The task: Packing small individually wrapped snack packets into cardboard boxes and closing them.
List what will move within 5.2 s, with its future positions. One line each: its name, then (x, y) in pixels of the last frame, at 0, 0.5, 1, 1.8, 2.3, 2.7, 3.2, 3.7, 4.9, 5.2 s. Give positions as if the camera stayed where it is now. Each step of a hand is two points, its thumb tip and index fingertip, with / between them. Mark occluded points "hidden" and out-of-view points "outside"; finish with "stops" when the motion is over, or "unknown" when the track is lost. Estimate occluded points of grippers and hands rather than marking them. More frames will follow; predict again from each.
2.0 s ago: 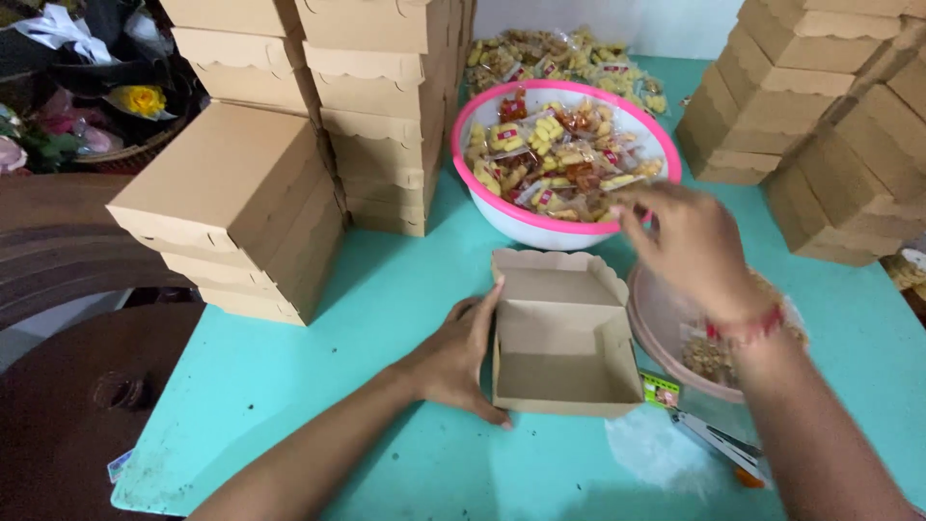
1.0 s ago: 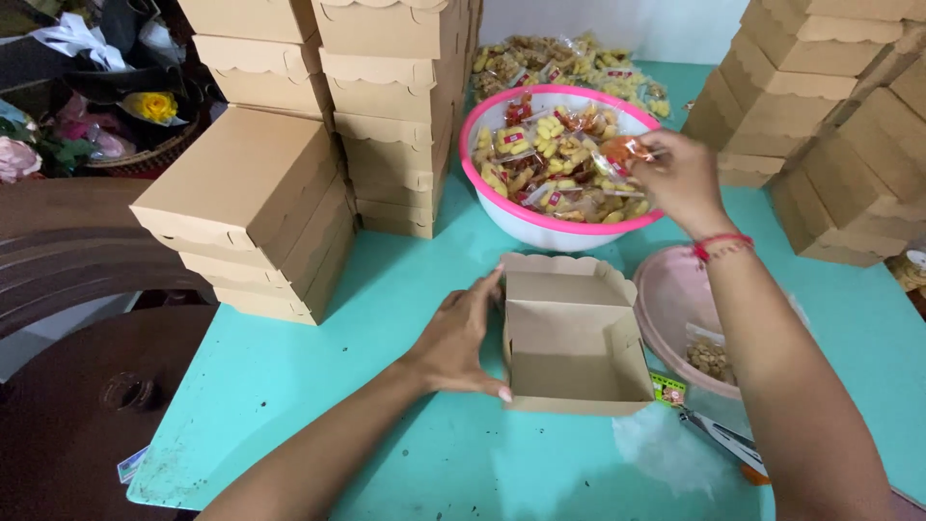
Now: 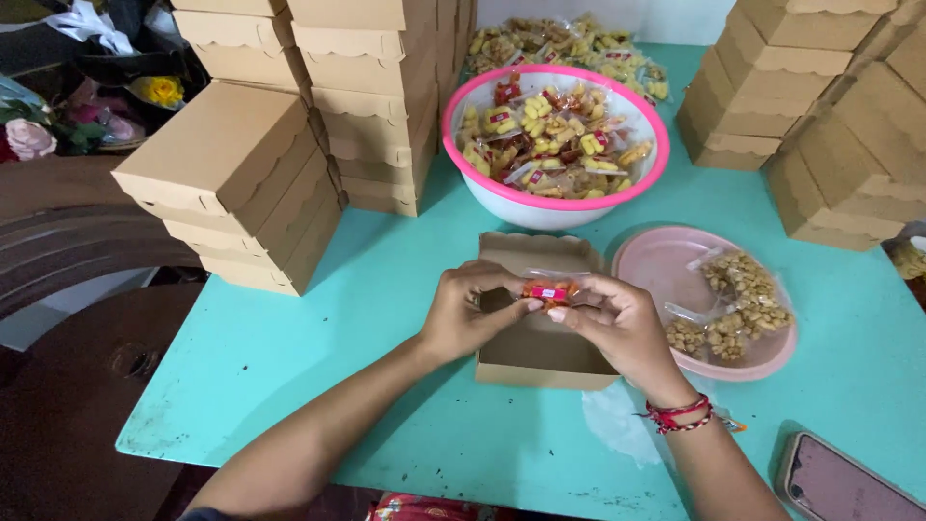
orange-red snack packet with red label: (548, 291) (554, 297) (549, 301) (555, 309) stops
left hand: (541, 304)/(532, 291) (543, 310)/(532, 300) (545, 311)/(539, 299) (550, 323)/(532, 313) (547, 315)/(535, 308) (547, 314)/(537, 309) (547, 317)/(534, 308) (553, 328)/(535, 309) (556, 328)/(533, 317) (556, 328)/(533, 322)
right hand: (550, 315)/(556, 292) (556, 321)/(561, 315) (548, 325)/(549, 299) (551, 323)/(555, 314) (553, 322)/(558, 315) (567, 309)/(569, 304) (580, 302)/(575, 300) (584, 293)/(587, 303) (559, 324)/(562, 313) (563, 326)/(569, 321)

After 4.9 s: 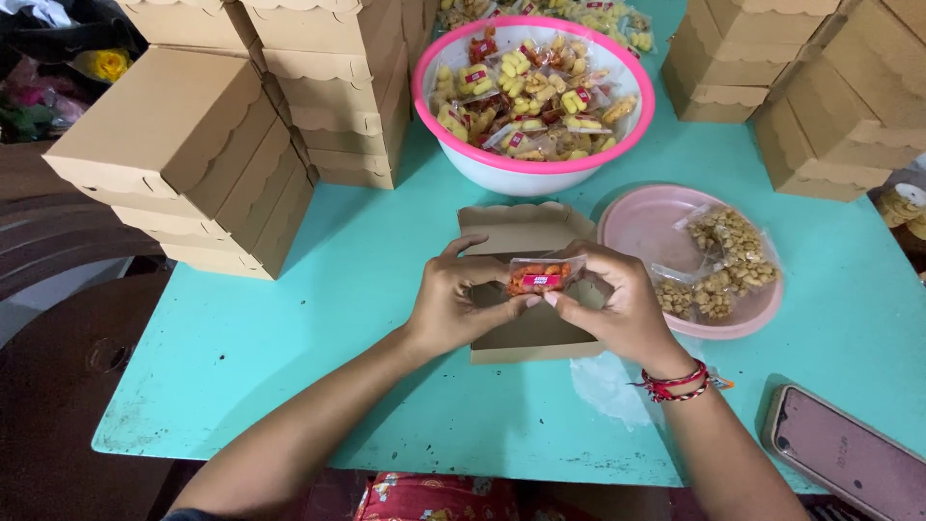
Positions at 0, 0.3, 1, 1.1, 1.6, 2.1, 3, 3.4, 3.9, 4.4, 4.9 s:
orange-red snack packet with red label: (541, 276) (541, 278) (536, 277) (533, 275) (529, 279) (541, 292) (516, 309) (471, 347) (476, 323) (467, 342) (467, 328)
left hand: (541, 299)/(517, 289) (541, 299)/(517, 294) (535, 294)/(520, 284) (529, 291)/(515, 282) (531, 293)/(508, 285) (529, 295)/(515, 278) (514, 277)/(511, 270) (507, 269)/(513, 266) (460, 230)/(436, 207) (469, 237)/(450, 205) (471, 236)/(461, 205)
right hand: (545, 294)/(547, 283) (549, 296)/(555, 290) (539, 297)/(546, 292) (537, 296)/(544, 289) (551, 281)/(549, 265) (547, 281)/(548, 256) (520, 297)/(529, 236) (517, 280)/(509, 257) (491, 320)/(533, 302) (503, 332)/(491, 300) (503, 313)/(488, 299)

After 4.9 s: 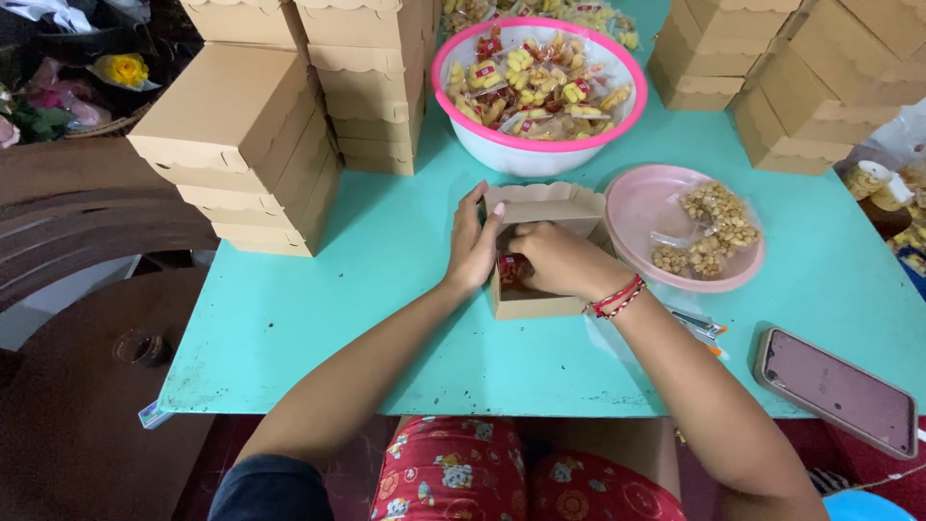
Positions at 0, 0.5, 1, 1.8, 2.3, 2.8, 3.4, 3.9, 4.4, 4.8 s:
clear packet of peanuts: (708, 203) (708, 201) (707, 199) (635, 192) (555, 239) (552, 220) (556, 223) (555, 224) (545, 224) (547, 227)
left hand: (499, 204)/(485, 180) (489, 200)/(480, 178) (489, 198)/(480, 178) (515, 214)/(507, 177) (558, 258)/(545, 234) (547, 234)/(542, 223) (547, 238)/(534, 231) stops
right hand: (527, 273)/(512, 263) (687, 180)/(679, 161) (726, 211)/(730, 185) (650, 171)/(656, 168) (563, 239)/(564, 223) (563, 238)/(567, 217) (553, 249)/(560, 251) (560, 243)/(575, 240) (555, 250)/(563, 245) (551, 254)/(557, 248)

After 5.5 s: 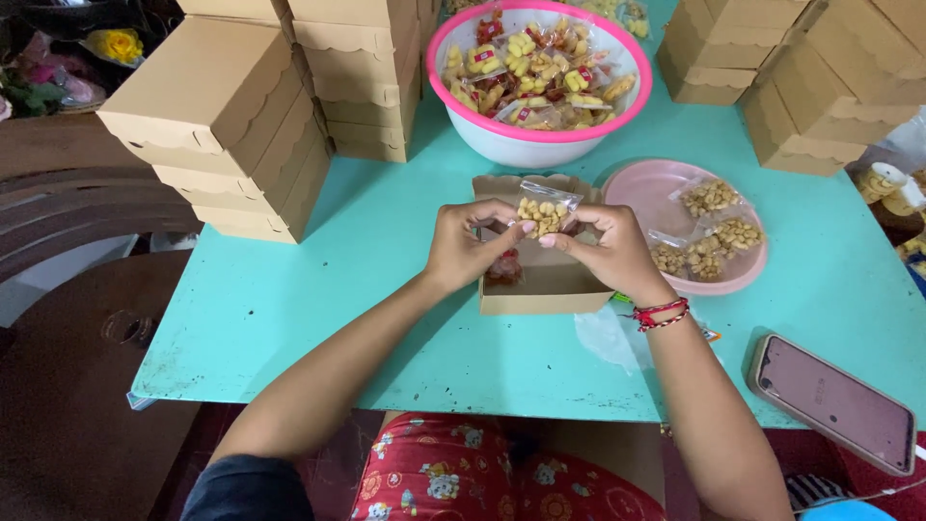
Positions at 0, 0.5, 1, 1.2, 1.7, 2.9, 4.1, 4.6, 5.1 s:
clear packet of peanuts: (543, 211) (542, 210) (538, 207) (537, 208) (543, 228) (535, 262) stops
left hand: (530, 225)/(527, 221) (528, 222)/(524, 229) (524, 215)/(521, 232) (523, 215)/(508, 238) (534, 236)/(514, 245) (479, 197)/(470, 172) (485, 198)/(478, 180) stops
right hand: (541, 241)/(552, 242) (544, 237)/(553, 243) (545, 232)/(552, 241) (546, 230)/(550, 237) (534, 258)/(544, 177) (534, 290)/(530, 233) (551, 275)/(540, 251) stops

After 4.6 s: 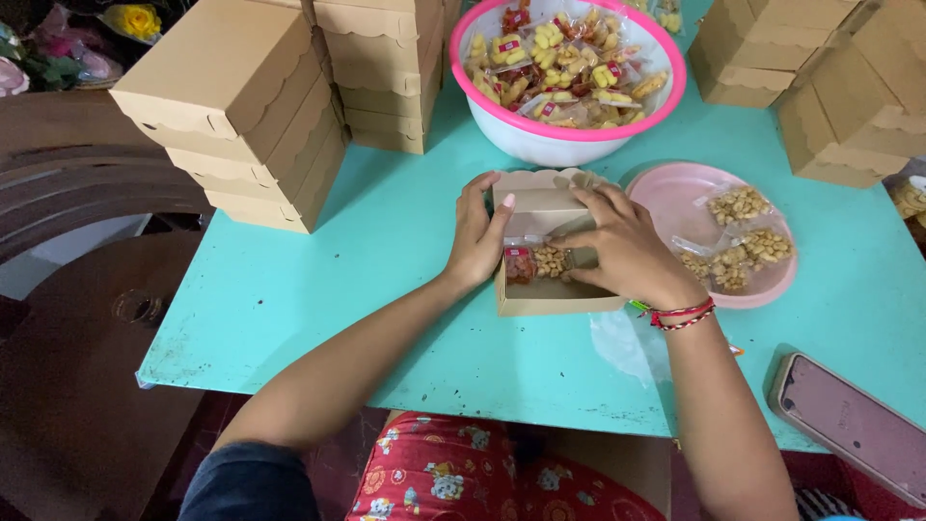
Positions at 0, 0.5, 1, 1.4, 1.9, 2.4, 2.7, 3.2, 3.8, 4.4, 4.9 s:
yellow snack packet with red label: (508, 49) (508, 49) (508, 49) (508, 49) (508, 49) (508, 49) (508, 49) (508, 49) (508, 49) (512, 31) (555, 197)
left hand: (506, 196)/(499, 175) (507, 197)/(499, 176) (506, 196)/(499, 175) (506, 196)/(499, 175) (508, 196)/(501, 176) (507, 195)/(502, 175) (507, 195)/(501, 175) (496, 193)/(493, 173) (482, 190)/(489, 170) (481, 188)/(485, 167) (549, 236)/(532, 191)
right hand: (571, 277)/(561, 251) (570, 277)/(562, 251) (566, 276)/(559, 250) (565, 277)/(555, 247) (569, 278)/(561, 248) (566, 279)/(559, 248) (566, 279)/(558, 247) (625, 147)/(617, 145) (530, 38)/(517, 24) (521, 44)/(510, 33) (562, 208)/(570, 181)

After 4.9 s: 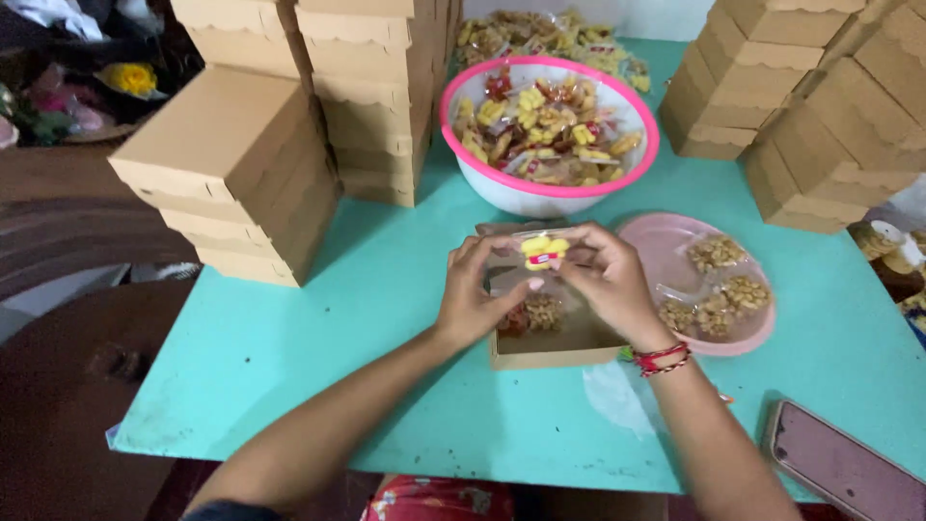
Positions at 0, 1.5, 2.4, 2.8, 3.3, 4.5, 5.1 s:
yellow snack packet with red label: (543, 252) (540, 274) (543, 274) (541, 277) (538, 277) (545, 280) (543, 272)
left hand: (539, 288)/(520, 246) (528, 266)/(518, 269) (525, 261)/(528, 265) (536, 270)/(530, 268) (534, 266)/(522, 265) (548, 300)/(528, 280) (539, 288)/(527, 277)
right hand: (550, 262)/(557, 236) (547, 285)/(548, 283) (547, 286)/(548, 288) (544, 286)/(545, 290) (541, 286)/(541, 286) (549, 292)/(552, 287) (553, 281)/(551, 256)

